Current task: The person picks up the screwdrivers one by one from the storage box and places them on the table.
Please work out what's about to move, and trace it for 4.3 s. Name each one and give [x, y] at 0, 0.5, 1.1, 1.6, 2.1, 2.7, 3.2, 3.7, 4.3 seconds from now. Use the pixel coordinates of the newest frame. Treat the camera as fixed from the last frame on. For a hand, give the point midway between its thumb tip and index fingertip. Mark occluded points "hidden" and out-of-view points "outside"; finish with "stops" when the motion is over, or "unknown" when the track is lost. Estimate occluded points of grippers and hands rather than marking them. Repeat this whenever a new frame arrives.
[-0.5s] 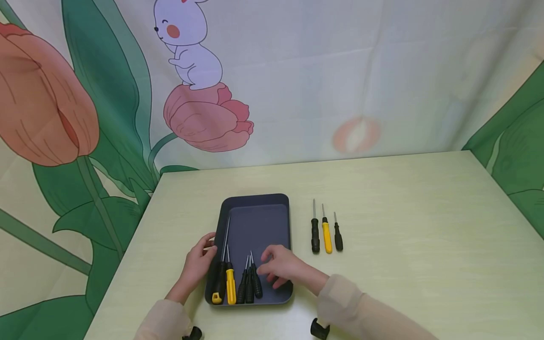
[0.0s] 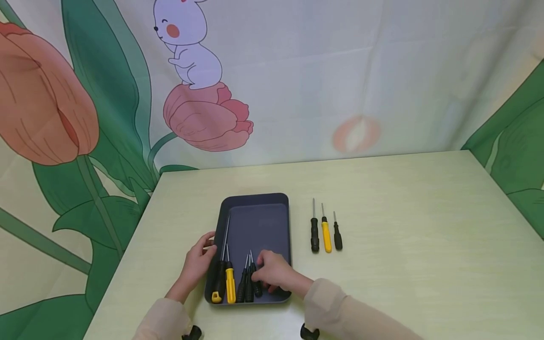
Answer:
small black screwdriver: [255, 277] [255, 277] [254, 276] [255, 272] [257, 263] [264, 250] [280, 234] [307, 222] [331, 220]
right hand: [251, 261] [250, 261] [249, 258] [248, 258] [249, 250] [257, 235] [272, 222] [295, 212] [317, 210]

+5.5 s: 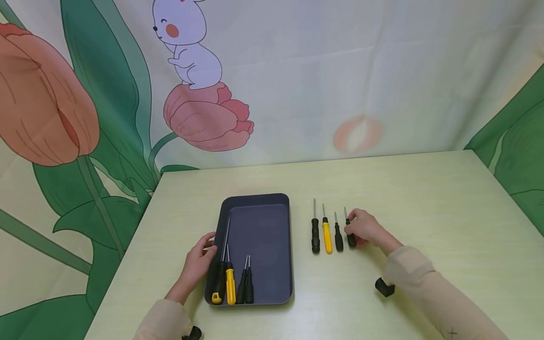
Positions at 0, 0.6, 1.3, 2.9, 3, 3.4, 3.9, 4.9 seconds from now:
right hand: [333, 219] [332, 222] [332, 223] [336, 217] [336, 215] [328, 208] [309, 215] [270, 242]

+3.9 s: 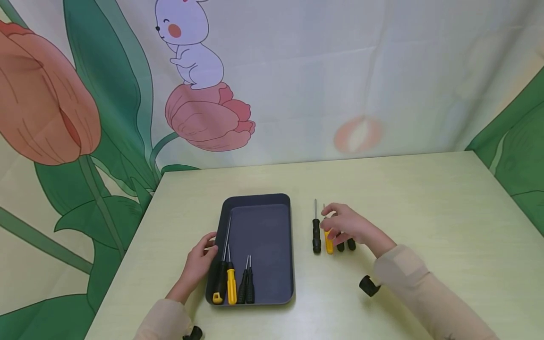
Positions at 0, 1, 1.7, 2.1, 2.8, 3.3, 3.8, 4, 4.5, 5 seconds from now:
small black screwdriver: [250, 283] [250, 283] [250, 283] [250, 283] [250, 282] [251, 282] [252, 283] [253, 282] [257, 281] [261, 270]
right hand: [310, 215] [271, 242] [251, 259] [249, 264] [248, 264] [247, 268] [246, 267] [247, 268] [251, 260] [254, 250]

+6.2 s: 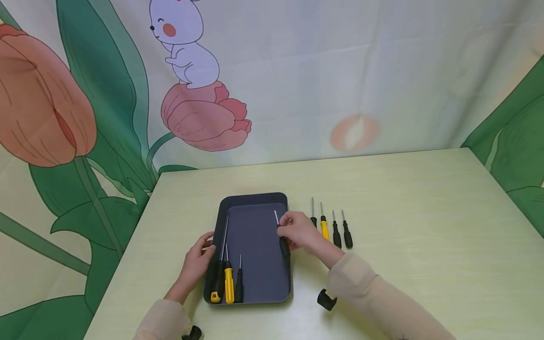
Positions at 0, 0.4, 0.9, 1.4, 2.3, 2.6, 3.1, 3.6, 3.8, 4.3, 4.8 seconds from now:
small black screwdriver: [282, 239] [301, 230] [326, 223] [345, 221] [357, 230] stops
right hand: [273, 223] [290, 217] [314, 210] [330, 208] [340, 217] stops

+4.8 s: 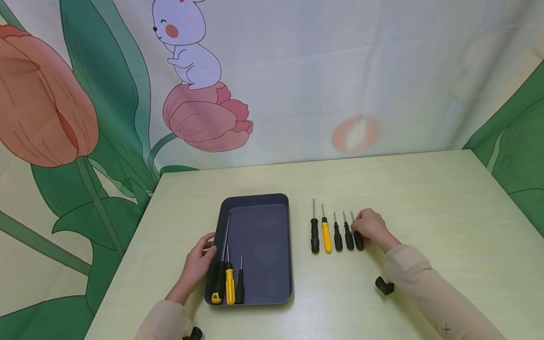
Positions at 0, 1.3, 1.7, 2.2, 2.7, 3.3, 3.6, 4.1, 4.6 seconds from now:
right hand: [340, 221] [338, 214] [329, 212] [311, 216] [292, 226] [269, 236] [260, 243] [251, 254] [242, 263]

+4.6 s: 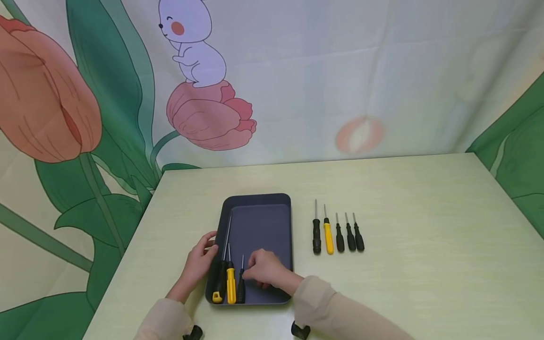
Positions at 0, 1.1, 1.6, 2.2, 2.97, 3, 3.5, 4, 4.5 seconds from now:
small black screwdriver: [241, 282] [242, 283] [248, 284] [250, 283] [257, 267] [258, 266] [270, 249] [287, 233] [310, 226]
right hand: [244, 262] [239, 264] [240, 261] [244, 261] [249, 246] [249, 246] [262, 232] [277, 218] [296, 212]

